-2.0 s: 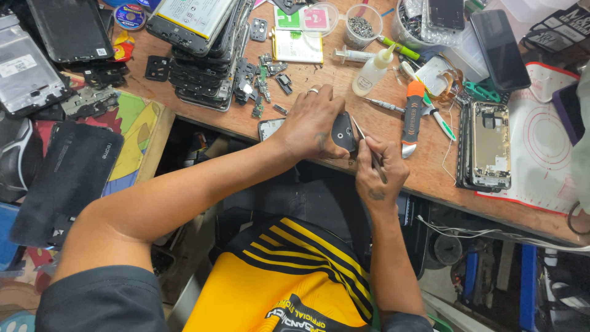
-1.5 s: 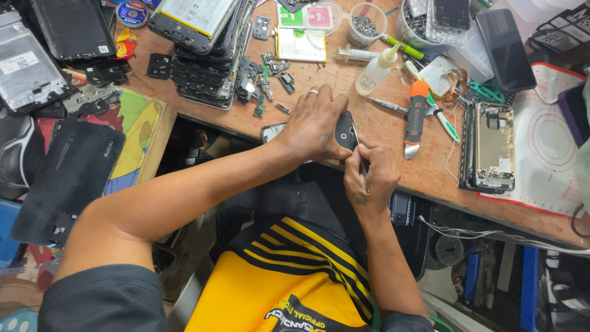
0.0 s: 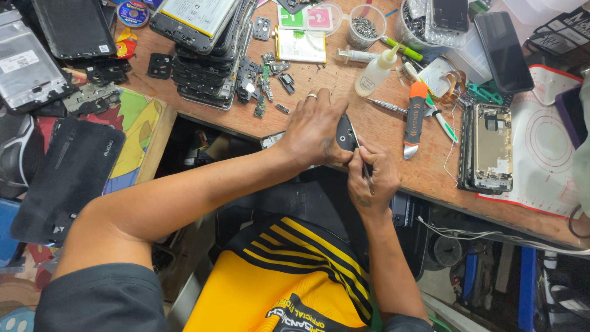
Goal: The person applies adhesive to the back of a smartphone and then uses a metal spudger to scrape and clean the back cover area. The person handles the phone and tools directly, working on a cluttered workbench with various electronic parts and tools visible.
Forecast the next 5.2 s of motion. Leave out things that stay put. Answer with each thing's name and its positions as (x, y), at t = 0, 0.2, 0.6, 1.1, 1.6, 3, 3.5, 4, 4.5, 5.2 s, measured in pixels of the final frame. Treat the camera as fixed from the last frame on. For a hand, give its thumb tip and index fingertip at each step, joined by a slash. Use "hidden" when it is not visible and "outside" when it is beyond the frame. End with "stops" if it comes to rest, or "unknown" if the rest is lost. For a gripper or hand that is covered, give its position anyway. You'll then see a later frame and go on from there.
black smartphone with open back: (312, 138) (311, 139) (312, 139) (311, 139) (312, 139) (318, 152) stops
thin metal spudger: (362, 157) (362, 157) (362, 156) (365, 153) (374, 152) (367, 155) (367, 156) (367, 156) (369, 155) (396, 157)
left hand: (347, 154)/(338, 110) (348, 155)/(339, 111) (351, 161)/(340, 109) (347, 157)/(339, 109) (351, 163)/(339, 110) (346, 126)/(352, 116) (342, 127)/(355, 113) (348, 121)/(354, 112) (355, 113)/(356, 103) (393, 123)/(382, 119)
right hand: (358, 148)/(361, 153) (358, 150)/(363, 155) (358, 147)/(362, 150) (359, 145)/(362, 144) (368, 146)/(371, 144) (356, 151)/(360, 136) (356, 151)/(360, 136) (356, 151)/(360, 137) (355, 151)/(360, 136) (399, 153)/(396, 142)

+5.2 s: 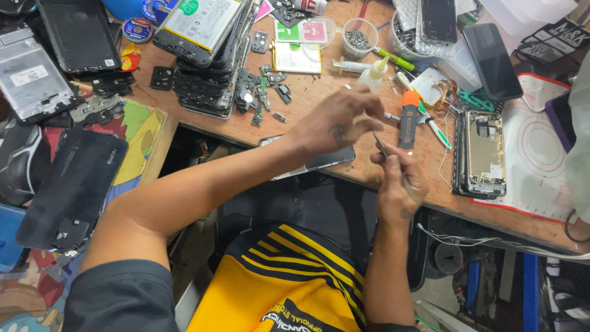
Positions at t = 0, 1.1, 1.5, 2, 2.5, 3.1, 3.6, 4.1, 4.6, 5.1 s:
thin metal spudger: (389, 159) (366, 160) (364, 160) (363, 156) (375, 142) (365, 156) (358, 154) stops
left hand: (384, 125)/(373, 122) (339, 135)/(334, 118) (338, 136)/(335, 118) (337, 135)/(335, 117) (335, 135)/(334, 118) (346, 127)/(345, 123) (340, 119)/(344, 117) (336, 131)/(345, 121) (332, 130)/(346, 117) (329, 129)/(342, 117)
right hand: (392, 155)/(388, 144) (361, 149)/(359, 139) (358, 149)/(357, 140) (356, 142)/(355, 134) (364, 135)/(359, 128) (355, 149)/(356, 134) (346, 148)/(350, 132) stops

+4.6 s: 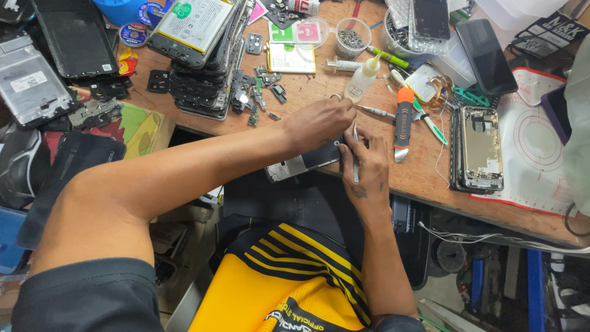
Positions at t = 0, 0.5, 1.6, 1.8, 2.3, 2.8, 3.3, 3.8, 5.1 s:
left hand: (330, 131)/(342, 118) (326, 130)/(339, 117) (342, 125)/(339, 115) (344, 123)/(340, 118) (339, 121)/(344, 107) (330, 129)/(339, 112) (332, 126)/(340, 113) (332, 126)/(340, 113) (342, 149)/(319, 116)

